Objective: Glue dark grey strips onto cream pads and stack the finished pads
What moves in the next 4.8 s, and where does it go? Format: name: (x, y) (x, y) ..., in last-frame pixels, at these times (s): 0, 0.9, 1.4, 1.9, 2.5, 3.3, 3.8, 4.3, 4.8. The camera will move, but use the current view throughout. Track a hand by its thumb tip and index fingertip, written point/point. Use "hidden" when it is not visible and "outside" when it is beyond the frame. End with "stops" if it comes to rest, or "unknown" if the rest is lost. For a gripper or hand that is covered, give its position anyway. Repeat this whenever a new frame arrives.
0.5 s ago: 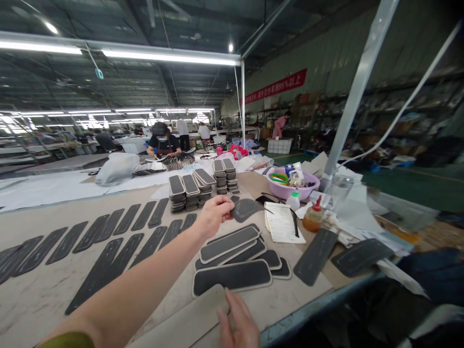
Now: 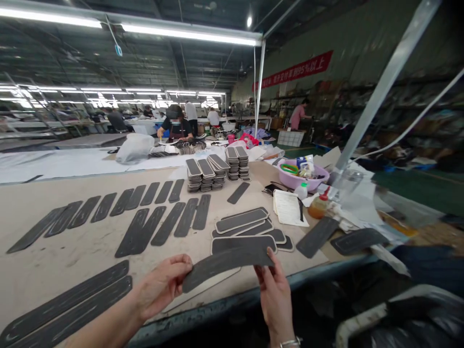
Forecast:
dark grey strip: (228, 259) (202, 269) (199, 279) (205, 277) (202, 278) (203, 277) (207, 272) (201, 278) (200, 279)
cream pad: (203, 285) (203, 285) (203, 285) (208, 279) (205, 280) (205, 279) (208, 276) (203, 280) (201, 280)
left hand: (195, 267)/(190, 265) (157, 301)/(158, 302) (167, 297)/(159, 290) (166, 302)/(162, 288) (167, 300)/(164, 285) (166, 302)/(166, 281) (168, 300)/(176, 291) (162, 304)/(173, 290) (217, 322)/(217, 275)
right hand: (269, 264)/(272, 249) (242, 268)/(245, 264) (234, 255)/(239, 257) (234, 256)/(241, 259) (233, 256)/(240, 260) (235, 257)/(239, 260) (177, 305)/(181, 272) (222, 277)/(230, 253) (226, 280)/(230, 256)

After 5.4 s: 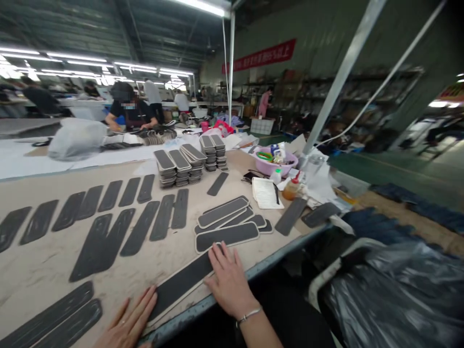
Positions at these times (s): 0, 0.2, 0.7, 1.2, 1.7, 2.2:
dark grey strip: (185, 279) (187, 277) (193, 277) (228, 233) (231, 237) (231, 237)
cream pad: (185, 281) (187, 279) (192, 279) (228, 234) (231, 238) (231, 238)
left hand: (148, 338)/(159, 301) (148, 317)/(160, 296) (162, 292)/(162, 292) (209, 234)/(205, 232) (237, 206)/(230, 198) (250, 222)/(240, 209)
right hand: (205, 281)/(210, 251) (207, 284)/(210, 258) (226, 279)/(223, 254) (241, 271)/(235, 257) (239, 256)/(246, 238) (236, 267)/(237, 244)

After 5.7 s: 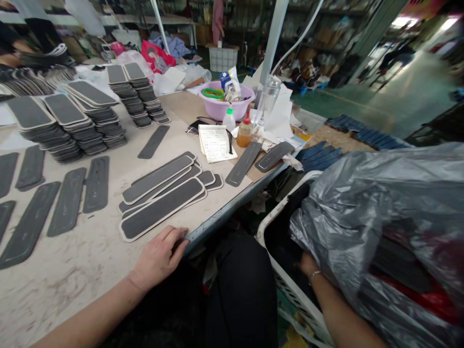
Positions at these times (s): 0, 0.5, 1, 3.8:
left hand: (186, 242)/(187, 234) (186, 242)/(187, 234) (186, 243)/(187, 234) (140, 253)/(151, 244)
right hand: (291, 251)/(294, 245) (283, 252)/(285, 235) (277, 246)/(278, 238) (201, 225)/(193, 199)

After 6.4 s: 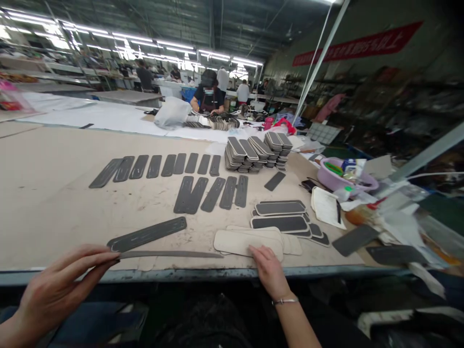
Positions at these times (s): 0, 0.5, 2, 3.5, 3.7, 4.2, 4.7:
dark grey strip: (168, 254) (237, 276) (248, 247) stops
left hand: (106, 269)/(118, 258) (193, 254)/(191, 255) (218, 236)/(217, 227) (219, 235)/(218, 233) (219, 234)/(218, 233) (219, 240)/(218, 236) (220, 238)/(220, 237)
right hand: (259, 258)/(250, 247) (298, 284)/(276, 272) (278, 252)/(283, 255) (279, 251)/(283, 253) (279, 251)/(283, 253) (270, 250)/(279, 242) (245, 258)/(250, 236)

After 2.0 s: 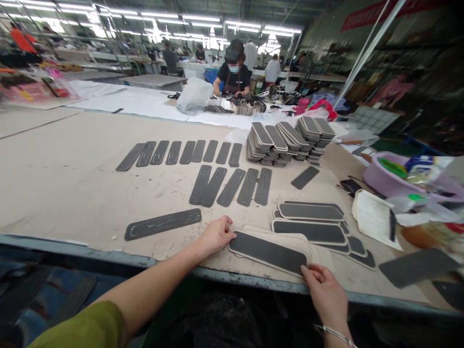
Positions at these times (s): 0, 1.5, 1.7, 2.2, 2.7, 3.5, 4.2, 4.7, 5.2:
dark grey strip: (268, 252) (265, 250) (267, 250) (267, 253) (263, 252) (264, 254) (258, 255) (254, 256) (260, 244)
cream pad: (268, 251) (267, 251) (268, 251) (268, 254) (265, 253) (267, 257) (260, 257) (255, 258) (262, 247)
left hand: (234, 235)/(233, 225) (235, 234)/(234, 231) stops
right hand: (305, 266)/(310, 269) (306, 265)/(310, 267) (306, 265)/(310, 267) (296, 264)/(307, 256) (263, 266)/(272, 242) (317, 269)/(314, 257) unknown

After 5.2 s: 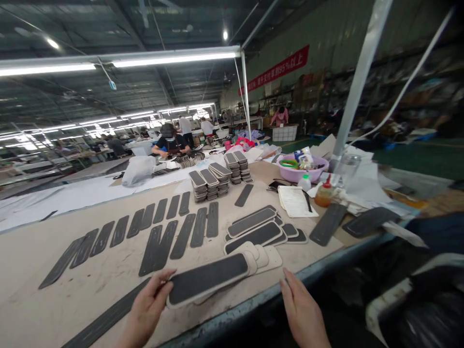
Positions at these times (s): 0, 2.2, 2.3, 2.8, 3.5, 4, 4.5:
dark grey strip: (208, 278) (263, 222) stops
dark grey strip: (109, 318) (97, 313) (107, 311) (183, 299) (176, 329) (211, 279) (219, 274)
cream pad: (208, 280) (263, 223) stops
left hand: (172, 282)/(175, 271) outside outside (118, 324)/(117, 329) (120, 341)/outside (175, 285)/(175, 290) (188, 279)/(187, 283)
right hand: (281, 286)/(280, 272) (253, 300)/(253, 285) (241, 297)/(241, 282) (247, 309)/(240, 298) (233, 283)/(228, 278) (247, 263)/(252, 262) (249, 260)/(255, 264)

